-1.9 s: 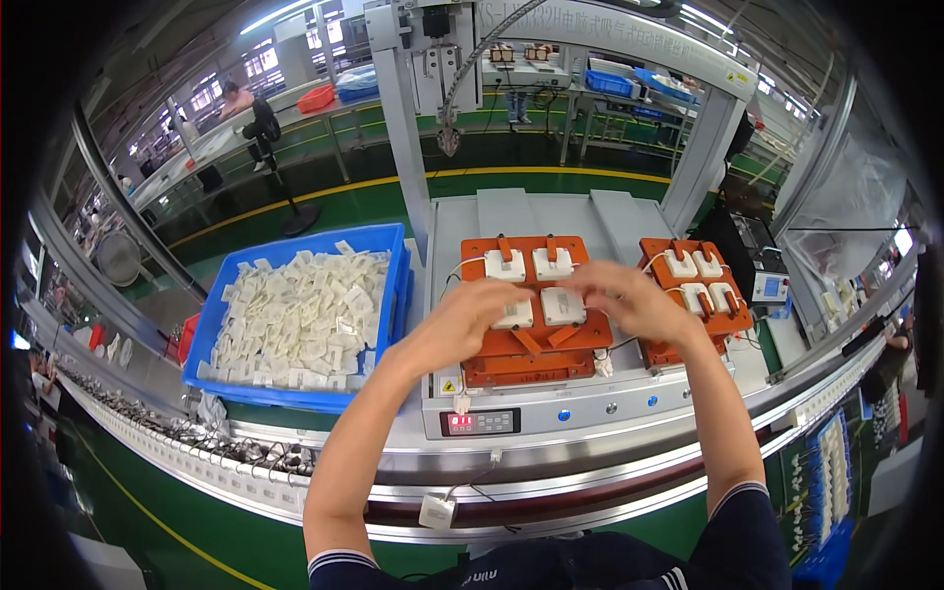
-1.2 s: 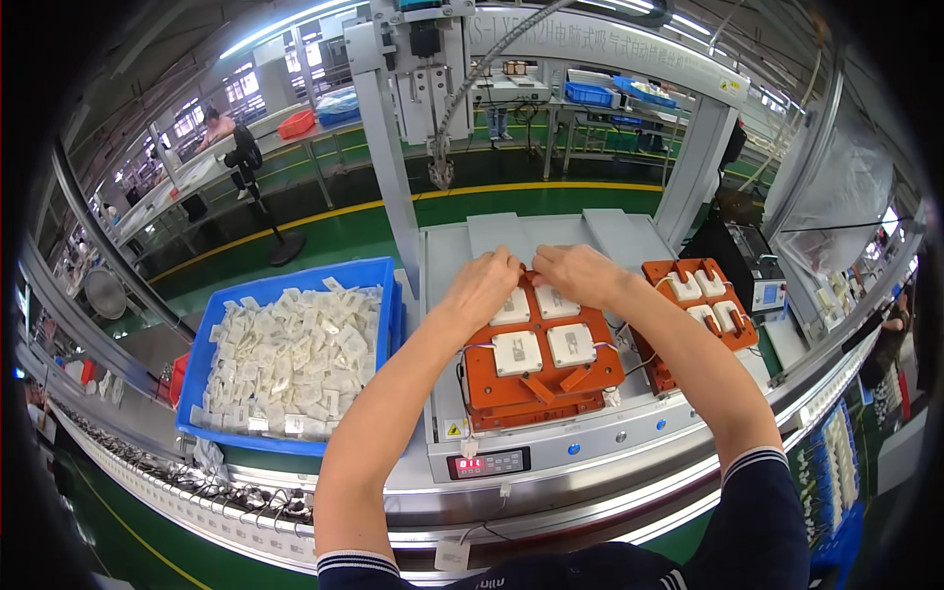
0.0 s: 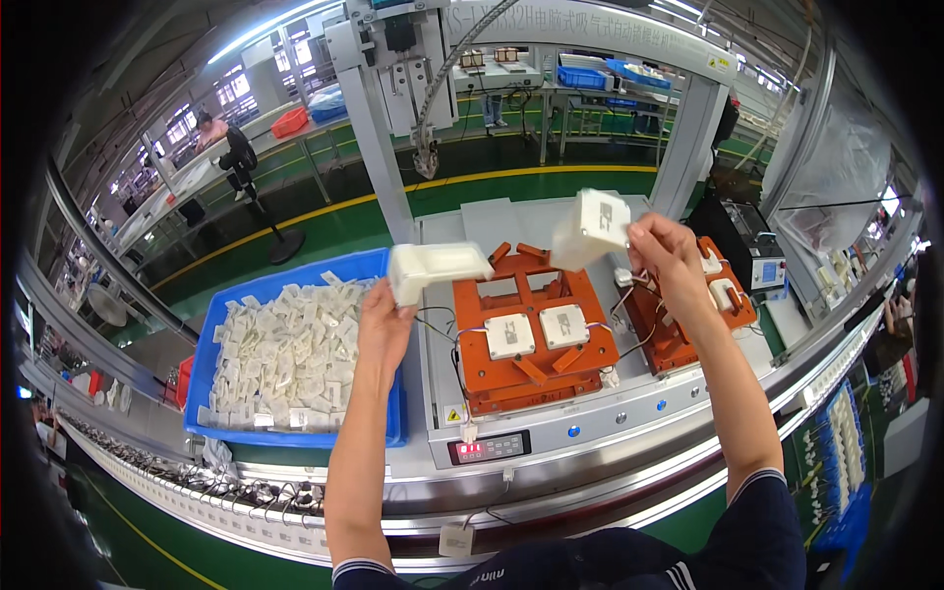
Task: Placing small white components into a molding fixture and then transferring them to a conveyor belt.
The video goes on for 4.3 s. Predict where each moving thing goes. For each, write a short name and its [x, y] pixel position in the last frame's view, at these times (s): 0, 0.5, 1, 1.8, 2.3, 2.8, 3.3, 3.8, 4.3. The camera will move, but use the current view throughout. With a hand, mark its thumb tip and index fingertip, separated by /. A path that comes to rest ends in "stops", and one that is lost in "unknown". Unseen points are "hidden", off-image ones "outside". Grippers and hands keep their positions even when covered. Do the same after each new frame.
white plastic component with wire: [435, 267] [413, 334] [369, 302] [400, 375] [542, 461] [722, 489] [718, 477] [694, 486] [719, 478]
white plastic component with wire: [593, 229] [681, 323] [716, 376] [694, 446] [719, 444] [756, 447] [767, 455] [752, 464] [736, 452]
left hand: [399, 289]/[405, 285] [384, 345]/[395, 359] [330, 296]/[347, 305] [344, 379]/[366, 388] [438, 475]/[449, 488] [664, 505]/[662, 517] [687, 495]/[684, 501] [670, 507]/[672, 513] [707, 496]/[709, 505]
right hand: [633, 227]/[632, 248] [719, 316]/[710, 332] [756, 364]/[744, 381] [729, 456]/[731, 457] [748, 479]/[750, 479] [765, 485]/[773, 485] [772, 493]/[776, 490] [765, 486]/[766, 488] [745, 463]/[738, 470]

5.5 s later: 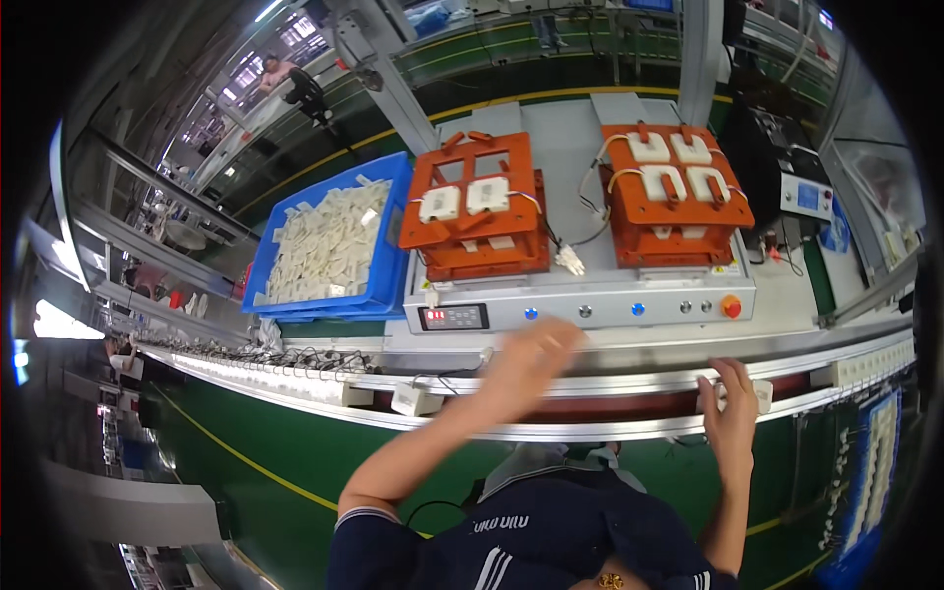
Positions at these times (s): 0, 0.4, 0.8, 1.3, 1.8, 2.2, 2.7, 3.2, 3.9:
white plastic component with wire: [440, 205] [452, 208] [442, 181] [338, 251] [582, 410] [641, 413] [634, 418] [640, 414] hidden
white plastic component with wire: [488, 196] [486, 199] [476, 170] [524, 182] [677, 401] [696, 404] [683, 410] [681, 398] hidden
left hand: [562, 351]/[569, 341] [431, 198]/[421, 200] [416, 150]/[413, 174] [300, 248]/[309, 277] [560, 420]/[564, 427] [627, 429]/[633, 442] [624, 432]/[627, 445] [615, 448]/[612, 431] [585, 440]/[596, 430]
right hand: [700, 380]/[710, 360] [504, 193]/[522, 189] [491, 142]/[506, 164] [597, 182]/[596, 205] [700, 413]/[691, 427] [710, 426]/[700, 442] [691, 424]/[686, 448] [667, 415]/[681, 415] [725, 393]/[725, 367]

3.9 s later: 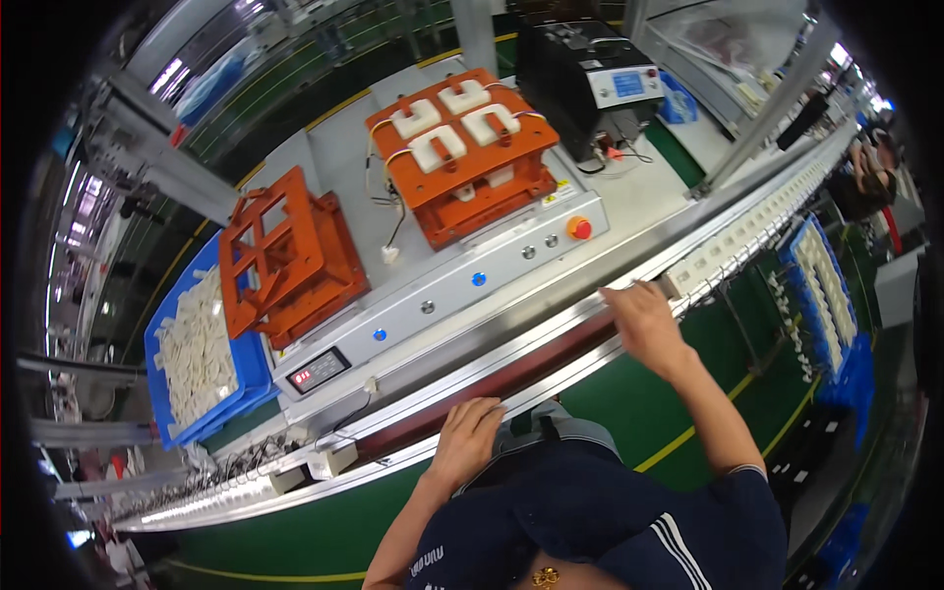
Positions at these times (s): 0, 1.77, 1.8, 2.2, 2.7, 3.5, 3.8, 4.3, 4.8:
white plastic component with wire: [285, 481] [300, 481] [300, 479] [289, 479] [202, 402] [191, 241] [214, 227] [193, 235] [230, 239]
white plastic component with wire: [332, 460] [327, 463] [328, 462] [334, 459] [304, 428] [244, 193] [257, 190] [248, 192] [265, 208]
left hand: [497, 423]/[502, 410] [290, 487]/[288, 470] [289, 487]/[287, 470] [277, 486]/[275, 471] [188, 417]/[197, 404] [198, 214]/[205, 243] [221, 190]/[220, 226] [208, 209]/[211, 245] [249, 220]/[252, 250]
right hand: [619, 316]/[605, 292] [330, 464]/[339, 439] [330, 464]/[340, 439] [335, 464]/[342, 444] [293, 418]/[338, 405] [248, 154]/[290, 169] [263, 149]/[296, 164] [254, 154]/[290, 162] [273, 190]/[315, 196]

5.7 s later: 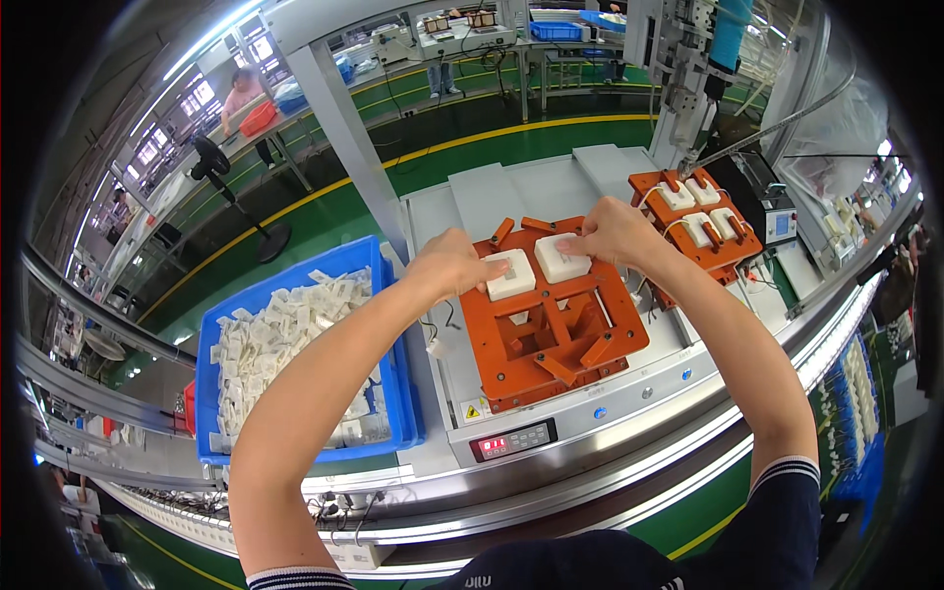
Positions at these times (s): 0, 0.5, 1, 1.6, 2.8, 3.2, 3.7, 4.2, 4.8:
orange swivel clamp: [501, 232] [501, 232] [501, 232] [501, 232] [501, 232] [501, 232] [501, 232] [500, 243] [493, 257]
left hand: [507, 272]/[474, 285] [505, 276]/[472, 286] [522, 270]/[527, 246] [531, 277]/[549, 259] [499, 268]/[524, 245] [497, 299]/[501, 267] [495, 296]/[503, 266] [491, 286]/[502, 270] [494, 278]/[499, 246]
right hand: [562, 251]/[593, 251] [555, 257]/[594, 261] [558, 259]/[592, 266] [599, 312]/[595, 313] [604, 290]/[595, 278] [542, 285]/[528, 262] [544, 282]/[530, 265] [520, 245]/[522, 242] [542, 222]/[549, 219]

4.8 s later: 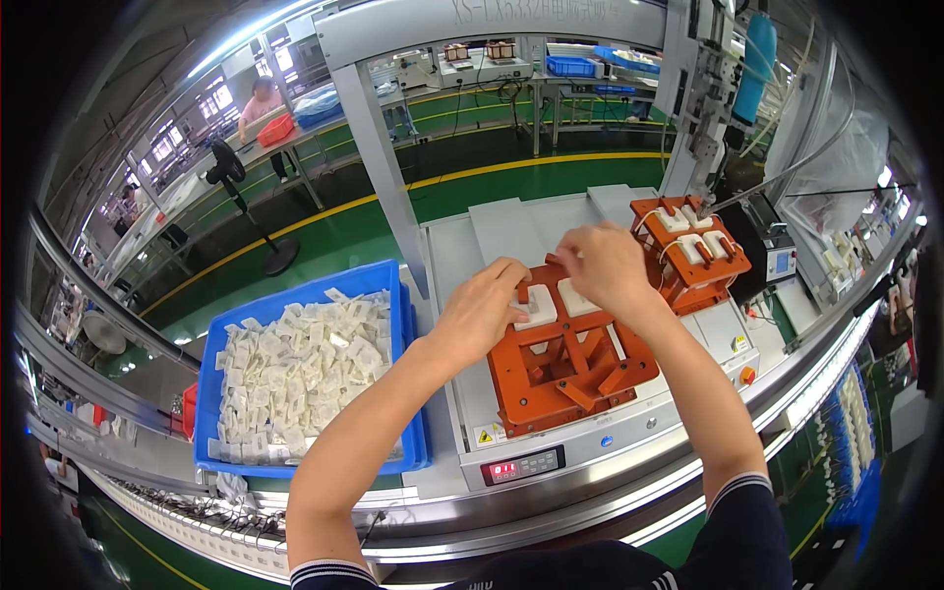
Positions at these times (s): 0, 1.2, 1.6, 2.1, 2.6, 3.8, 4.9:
white plastic component with wire: hidden hidden hidden hidden [363, 560] [521, 334] [537, 325]
white plastic component with wire: hidden hidden hidden [368, 570] [403, 562] [655, 314] [590, 336]
orange swivel clamp: [558, 261] [590, 282] [580, 275] stops
left hand: [520, 309]/[527, 279] [511, 309]/[550, 293] [377, 407]/[389, 386] [349, 571]/[351, 555] [348, 557]/[347, 552] [511, 320]/[471, 365] [534, 292]/[489, 341]
right hand: [567, 258]/[573, 256] [609, 280]/[584, 286] [579, 465]/[559, 463] [371, 565]/[364, 551] [401, 563]/[410, 544] [694, 300]/[674, 321] [593, 329]/[628, 344]

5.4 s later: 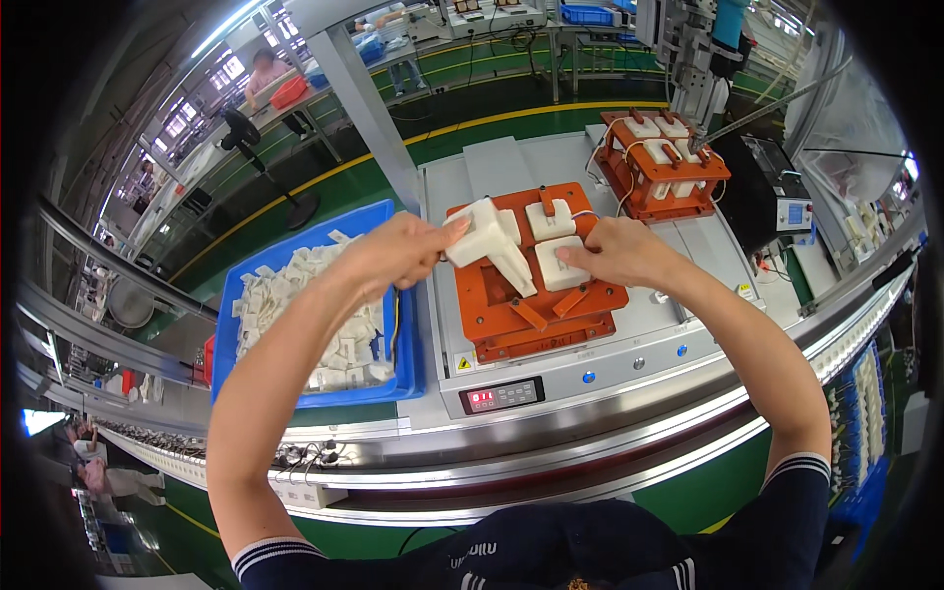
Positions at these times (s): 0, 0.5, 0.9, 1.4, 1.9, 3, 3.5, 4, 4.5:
white plastic component with wire: [488, 245] [499, 276] [509, 276] [511, 277] [511, 278] [534, 284] [509, 273] stops
orange swivel clamp: [529, 314] [529, 314] [529, 314] [529, 314] [529, 314] [529, 314] [529, 314] [536, 300] [502, 283]
orange swivel clamp: [568, 301] [568, 301] [568, 301] [568, 301] [568, 301] [568, 301] [568, 301] [562, 284] [573, 277]
left hand: [465, 224]/[424, 272] [511, 262]/[483, 293] [515, 283]/[480, 296] [510, 285]/[488, 274] [511, 287]/[475, 292] [508, 283]/[572, 269] [504, 311]/[529, 286] [542, 313]/[527, 302] [517, 278]/[506, 276]
right hand: [558, 254]/[603, 270] [561, 255]/[606, 271] [562, 255]/[603, 265] [564, 261]/[605, 269] [574, 259]/[607, 266] [587, 317]/[583, 310] [580, 325]/[575, 283] [563, 291]/[583, 283] [571, 270]/[584, 275]

